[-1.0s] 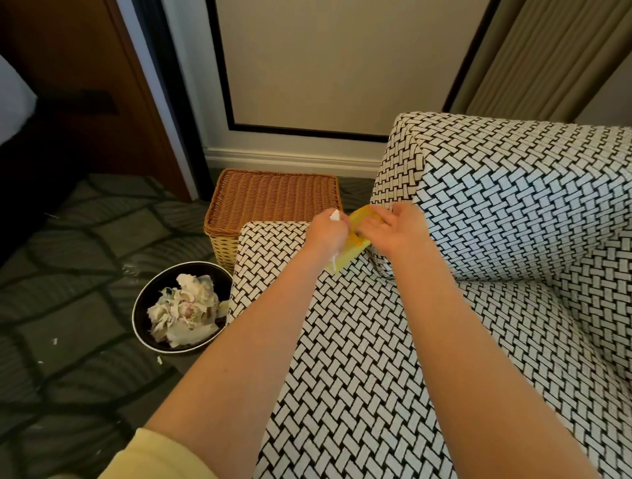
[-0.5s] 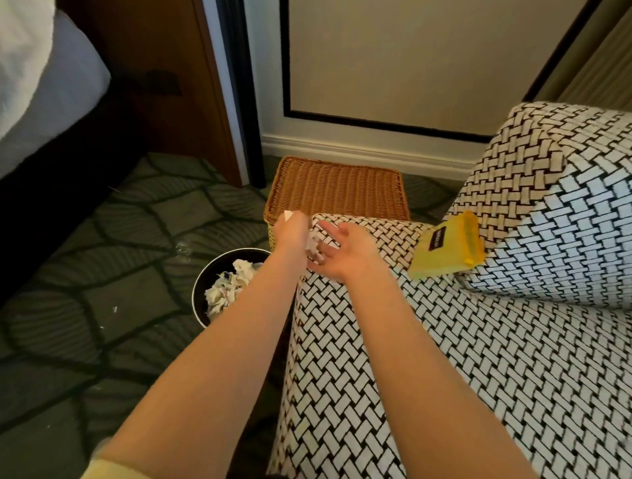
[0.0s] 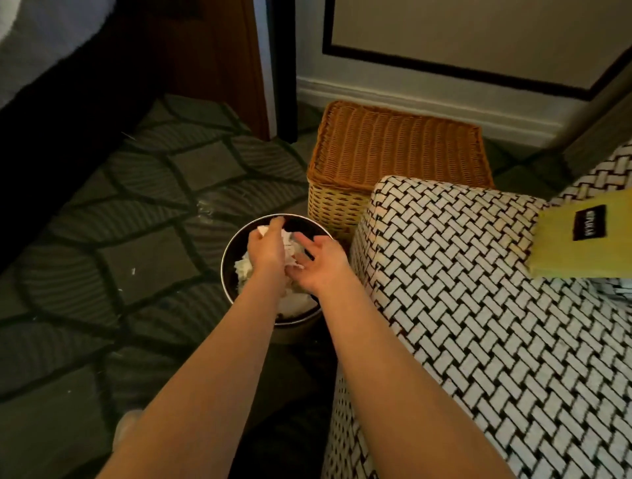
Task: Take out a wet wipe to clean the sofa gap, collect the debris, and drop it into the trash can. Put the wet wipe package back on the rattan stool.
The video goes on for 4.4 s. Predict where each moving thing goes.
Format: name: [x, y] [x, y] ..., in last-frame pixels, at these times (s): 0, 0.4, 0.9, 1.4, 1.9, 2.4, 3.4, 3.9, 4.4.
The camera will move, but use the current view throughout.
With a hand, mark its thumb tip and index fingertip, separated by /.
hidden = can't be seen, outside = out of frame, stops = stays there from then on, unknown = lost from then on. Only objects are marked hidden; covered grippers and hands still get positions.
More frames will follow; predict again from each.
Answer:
yellow wet wipe package: [588, 237] [588, 237] [588, 237] [564, 230] [556, 245] [592, 306] [490, 213] [461, 158] [467, 129]
left hand: [283, 218]/[270, 227] [263, 235]/[274, 240] [281, 192]/[307, 191] [582, 166]/[615, 184] outside outside [562, 148]/[565, 163] [434, 72]/[439, 87] [454, 1]/[475, 16]
right hand: [314, 240]/[298, 237] [313, 248]/[296, 252] [389, 210]/[368, 212] outside outside outside [556, 166]/[583, 146] [523, 103]/[548, 80] [537, 48]/[568, 18]

